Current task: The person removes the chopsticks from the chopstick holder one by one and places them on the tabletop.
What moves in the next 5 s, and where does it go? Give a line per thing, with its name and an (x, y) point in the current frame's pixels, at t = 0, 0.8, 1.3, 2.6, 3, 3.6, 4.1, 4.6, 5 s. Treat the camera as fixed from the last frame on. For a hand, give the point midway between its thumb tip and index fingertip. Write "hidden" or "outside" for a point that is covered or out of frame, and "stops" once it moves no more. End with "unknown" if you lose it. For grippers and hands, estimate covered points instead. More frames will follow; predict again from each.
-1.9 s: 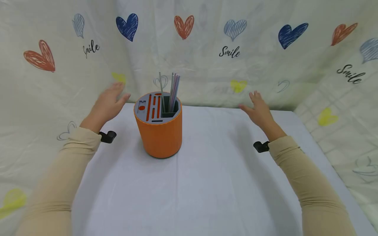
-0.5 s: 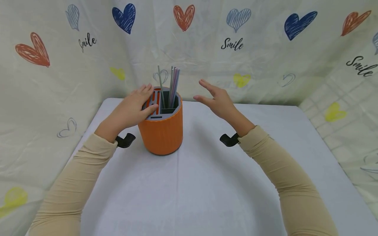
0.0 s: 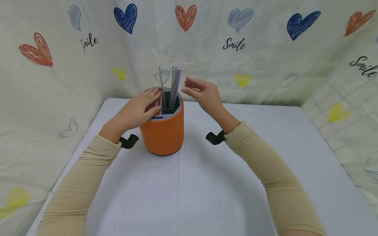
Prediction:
light blue chopstick: hidden (176, 88) (180, 75) (203, 120) (199, 134) (198, 141) (198, 144) stops
right hand: (189, 84) (181, 81) (189, 63) (211, 95) (206, 114) (204, 123) (204, 124) (204, 124) (202, 104)

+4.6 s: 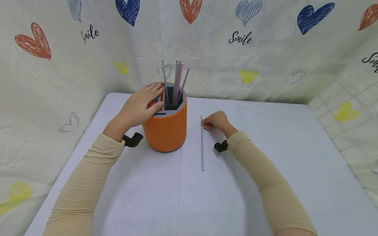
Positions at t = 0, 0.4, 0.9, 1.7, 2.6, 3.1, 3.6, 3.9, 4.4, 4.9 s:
purple chopstick: (184, 85) (184, 85) (184, 85) (183, 85) (189, 73) (198, 58) (226, 48) (236, 62) (224, 104) (220, 127)
right hand: (207, 121) (206, 101) (197, 83) (190, 78) (196, 58) (213, 34) (259, 11) (258, 31) (234, 76) (226, 102)

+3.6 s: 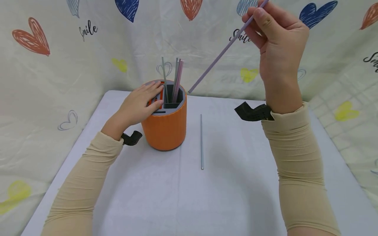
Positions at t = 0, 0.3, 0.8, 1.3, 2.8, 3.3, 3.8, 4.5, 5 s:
purple chopstick: (229, 45) (238, 60) (225, 103) (220, 126) (213, 140) stops
right hand: (263, 7) (261, 29) (235, 74) (226, 100) (218, 118) (218, 120) (213, 102) (200, 81) (193, 78)

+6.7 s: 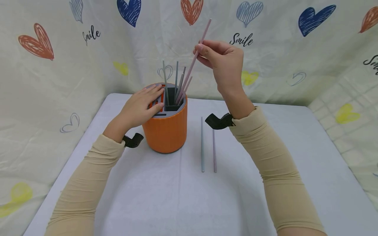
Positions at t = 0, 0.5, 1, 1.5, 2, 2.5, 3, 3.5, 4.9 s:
pink chopstick: (194, 61) (214, 49) (237, 64) (228, 115) (227, 133) (224, 139) (224, 141) (224, 143) (224, 144)
right hand: (203, 44) (241, 15) (253, 39) (235, 92) (231, 112) (228, 118) (229, 121) (228, 123) (193, 88)

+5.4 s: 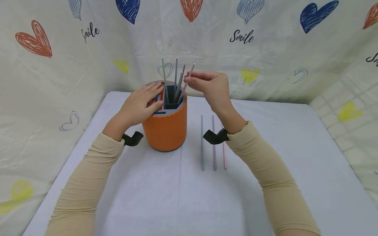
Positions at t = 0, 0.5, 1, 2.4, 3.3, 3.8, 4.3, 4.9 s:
pink chopstick: (187, 83) (200, 58) (226, 68) (234, 137) (233, 143) stops
right hand: (192, 75) (216, 38) (242, 39) (237, 115) (237, 118) (220, 101) (203, 90) (190, 81)

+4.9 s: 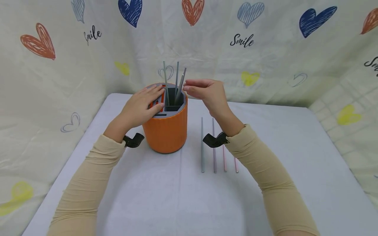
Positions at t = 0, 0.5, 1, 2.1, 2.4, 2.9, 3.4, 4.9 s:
pale whitish-green chopstick: (180, 89) (180, 89) (190, 74) (243, 106) (249, 117) (246, 138) (242, 143) (241, 152)
right hand: (191, 83) (183, 84) (197, 61) (258, 77) (260, 93) (251, 114) (246, 121) (216, 97)

